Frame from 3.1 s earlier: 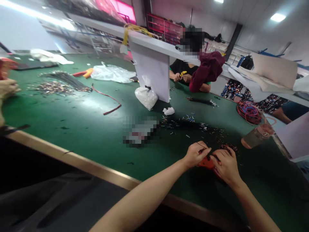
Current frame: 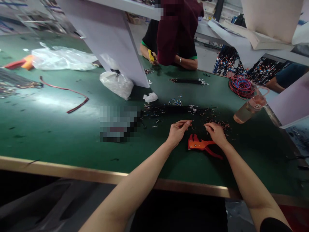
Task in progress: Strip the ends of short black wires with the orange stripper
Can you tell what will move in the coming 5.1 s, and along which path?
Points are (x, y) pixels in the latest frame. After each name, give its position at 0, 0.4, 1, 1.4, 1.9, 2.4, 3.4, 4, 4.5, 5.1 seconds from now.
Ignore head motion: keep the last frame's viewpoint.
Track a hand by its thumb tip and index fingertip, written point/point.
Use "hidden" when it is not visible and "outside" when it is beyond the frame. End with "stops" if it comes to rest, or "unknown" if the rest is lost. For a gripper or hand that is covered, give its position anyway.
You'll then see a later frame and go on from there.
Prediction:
orange and red wire stripper: (200, 145) (200, 145) (200, 145) (200, 145) (200, 145) (200, 145) (200, 145) (200, 144) (206, 128) (208, 130)
short black wire: (186, 122) (192, 126) (192, 128) (193, 127) (192, 126) (192, 126) (189, 125) (184, 121) (183, 124) (185, 127)
left hand: (191, 122)/(191, 122) (196, 128)/(196, 131) (198, 130)/(197, 134) (197, 129)/(198, 133) (195, 128)/(196, 131) (195, 129)/(196, 132) (193, 127)/(194, 127) (190, 120)/(190, 122) (193, 122)/(192, 122) (198, 128)/(197, 130)
right hand: (206, 126)/(202, 127) (202, 129)/(199, 128) (199, 131)/(197, 130) (200, 130)/(200, 128) (202, 128)/(200, 126) (201, 129)/(198, 131) (203, 128)/(199, 129) (207, 149)/(206, 139) (202, 135)/(198, 132) (205, 138)/(201, 134)

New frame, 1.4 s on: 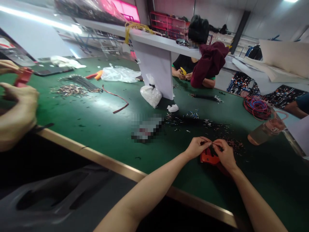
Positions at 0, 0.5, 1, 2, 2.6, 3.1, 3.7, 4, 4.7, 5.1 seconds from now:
orange and red wire stripper: (211, 159) (211, 159) (211, 159) (211, 159) (213, 159) (221, 143) (224, 145) (226, 144) (219, 146) (218, 145)
short black wire: (208, 141) (207, 139) (206, 140) (204, 138) (200, 133) (199, 136) (201, 139) (202, 138) (196, 135) (196, 135)
left hand: (211, 143)/(211, 147) (210, 142)/(210, 145) (209, 143)/(209, 146) (207, 141)/(208, 140) (206, 133)/(204, 136) (208, 136)/(207, 135) (213, 142)/(211, 144) (212, 141)/(209, 142) (207, 134)/(205, 135) (208, 135)/(207, 135)
right hand: (214, 145)/(214, 143) (216, 143)/(214, 141) (215, 144)/(211, 145) (216, 143)/(213, 144) (219, 166)/(218, 156) (217, 150)/(212, 146) (219, 153)/(215, 149) (220, 152)/(217, 146) (212, 156)/(211, 152) (213, 155)/(211, 152)

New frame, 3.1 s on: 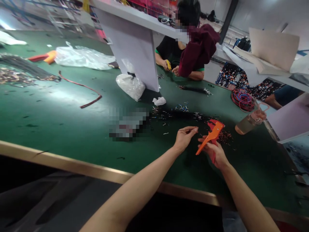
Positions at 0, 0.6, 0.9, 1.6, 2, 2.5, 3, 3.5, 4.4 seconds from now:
short black wire: (189, 130) (192, 132) (193, 131) (187, 128) (187, 129) (192, 134) (191, 135) (193, 136) (194, 134)
left hand: (199, 129)/(198, 128) (204, 135)/(202, 137) (203, 134)/(200, 135) (198, 127)/(196, 128) (199, 128)/(197, 128) (205, 134)/(203, 135) (206, 136)/(205, 137) stops
right hand: (208, 142)/(203, 138) (210, 145)/(206, 141) (211, 143)/(207, 138) (203, 148)/(202, 144) (204, 147)/(202, 144) (205, 146)/(203, 143) (205, 146)/(204, 142) (206, 145)/(203, 145) (209, 142)/(208, 151)

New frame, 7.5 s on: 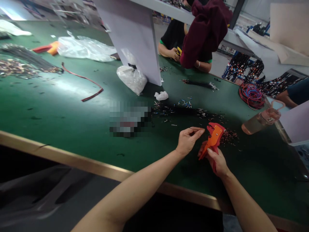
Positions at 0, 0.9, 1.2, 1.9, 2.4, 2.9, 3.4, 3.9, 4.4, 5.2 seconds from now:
orange and red wire stripper: (214, 139) (215, 138) (215, 139) (212, 140) (210, 142) (209, 143) (209, 143) (209, 142) (211, 142) (209, 143)
short black wire: (195, 129) (197, 134) (197, 135) (192, 122) (194, 123) (196, 125) (196, 125) (194, 123) stops
left hand: (206, 131)/(203, 130) (209, 137)/(209, 137) (209, 137)/(209, 138) (196, 120)/(195, 125) (197, 121)/(196, 127) (200, 123)/(196, 130) (199, 123)/(198, 129) (198, 121)/(197, 128) stops
right hand: (207, 149)/(203, 145) (207, 147)/(206, 153) (208, 147)/(209, 155) (209, 151)/(203, 148) (207, 156)/(200, 150) (206, 156)/(199, 148) (203, 154)/(202, 156) (203, 153)/(200, 153) (206, 154)/(201, 150) (203, 154)/(201, 156)

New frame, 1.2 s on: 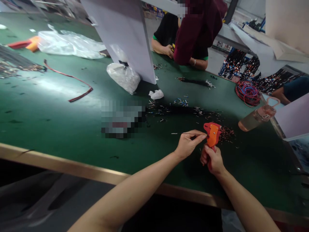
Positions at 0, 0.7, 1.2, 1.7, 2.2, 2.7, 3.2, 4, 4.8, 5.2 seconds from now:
orange and red wire stripper: (212, 137) (209, 139) (207, 141) (206, 141) (206, 142) (205, 141) (208, 140) (206, 142) (219, 136) (219, 133)
short black wire: (194, 133) (188, 121) (190, 122) (193, 124) (193, 124) (190, 122) stops
left hand: (206, 136)/(206, 136) (192, 119)/(192, 124) (194, 120)/(193, 125) (196, 122)/(193, 128) (196, 122)/(195, 127) (194, 120)/(193, 126) (193, 120)/(192, 125) (194, 120)/(193, 126) stops
right hand: (205, 145)/(207, 153) (207, 149)/(200, 147) (204, 154)/(198, 149) (203, 154)/(196, 147) (200, 153)/(199, 155) (200, 152)/(198, 152) (204, 152)/(198, 148) (200, 153)/(198, 155) (212, 145)/(209, 138) (212, 142)/(212, 134)

